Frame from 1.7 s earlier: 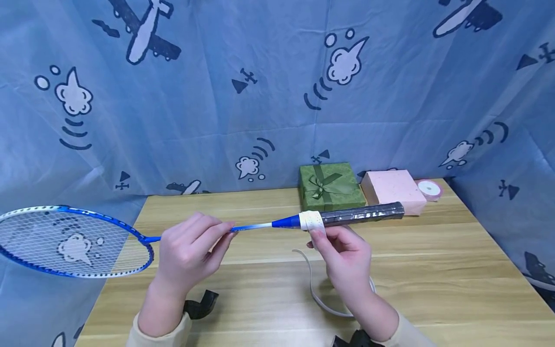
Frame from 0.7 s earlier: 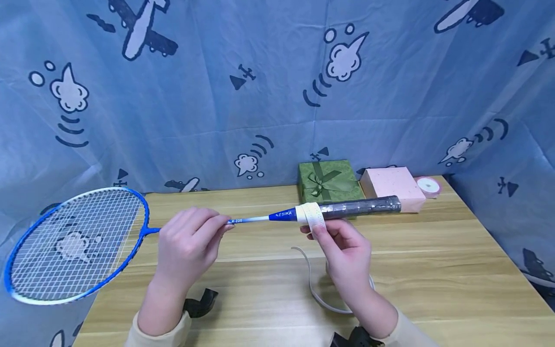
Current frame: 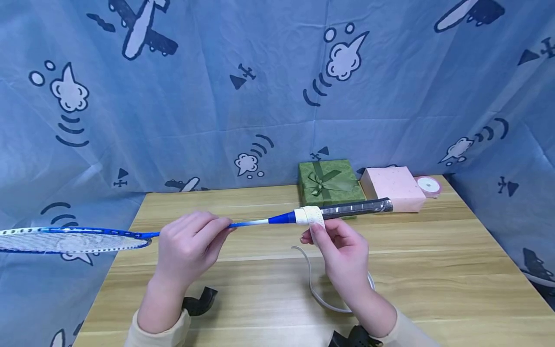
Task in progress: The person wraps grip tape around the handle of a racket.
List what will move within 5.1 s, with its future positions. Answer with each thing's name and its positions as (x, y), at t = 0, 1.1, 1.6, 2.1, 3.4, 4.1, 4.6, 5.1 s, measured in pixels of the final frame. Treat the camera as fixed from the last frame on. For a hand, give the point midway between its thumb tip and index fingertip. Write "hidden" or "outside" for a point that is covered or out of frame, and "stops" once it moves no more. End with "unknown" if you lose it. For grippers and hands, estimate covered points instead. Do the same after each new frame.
left hand: (241, 223) (241, 228) (241, 228) (239, 229) (232, 221) (231, 223) stops

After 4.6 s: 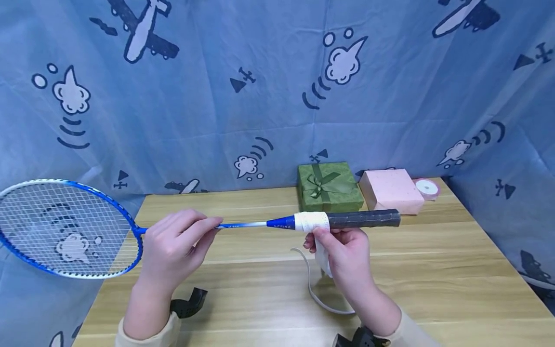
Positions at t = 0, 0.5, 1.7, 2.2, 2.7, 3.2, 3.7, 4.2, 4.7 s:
blue and white badminton racket: (228, 226) (225, 227) (219, 218) (216, 220) (217, 224) (223, 223) (222, 226) (220, 222) (218, 219)
white grip tape: (317, 223) (315, 221) (317, 211) (321, 207) (326, 209) (330, 209) (331, 211) (328, 210) (328, 207)
left hand: (228, 222) (228, 226) (205, 213) (196, 223) (201, 226) (209, 227) (208, 230) (207, 224) (207, 221)
right hand: (323, 228) (322, 223) (324, 214) (329, 212) (334, 218) (341, 220) stops

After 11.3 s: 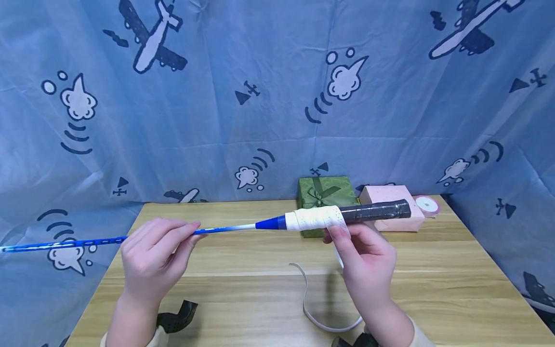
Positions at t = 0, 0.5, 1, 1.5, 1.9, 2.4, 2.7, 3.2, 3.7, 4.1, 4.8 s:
blue and white badminton racket: (214, 230) (216, 234) (214, 232) (213, 227) (213, 227) (218, 229) (233, 226) (246, 229) (247, 238) (249, 230) (255, 229)
white grip tape: (327, 218) (329, 219) (328, 217) (326, 216) (326, 216) (330, 214) (343, 216) (359, 218) (368, 226) (371, 225) (375, 219)
left hand: (209, 229) (211, 234) (210, 233) (208, 227) (209, 226) (215, 228) (226, 226) (236, 230) (235, 241) (233, 230) (235, 233)
right hand: (340, 230) (341, 230) (342, 230) (340, 229) (339, 230) (344, 226) (357, 229) (373, 234) (380, 241) (385, 237) (388, 231)

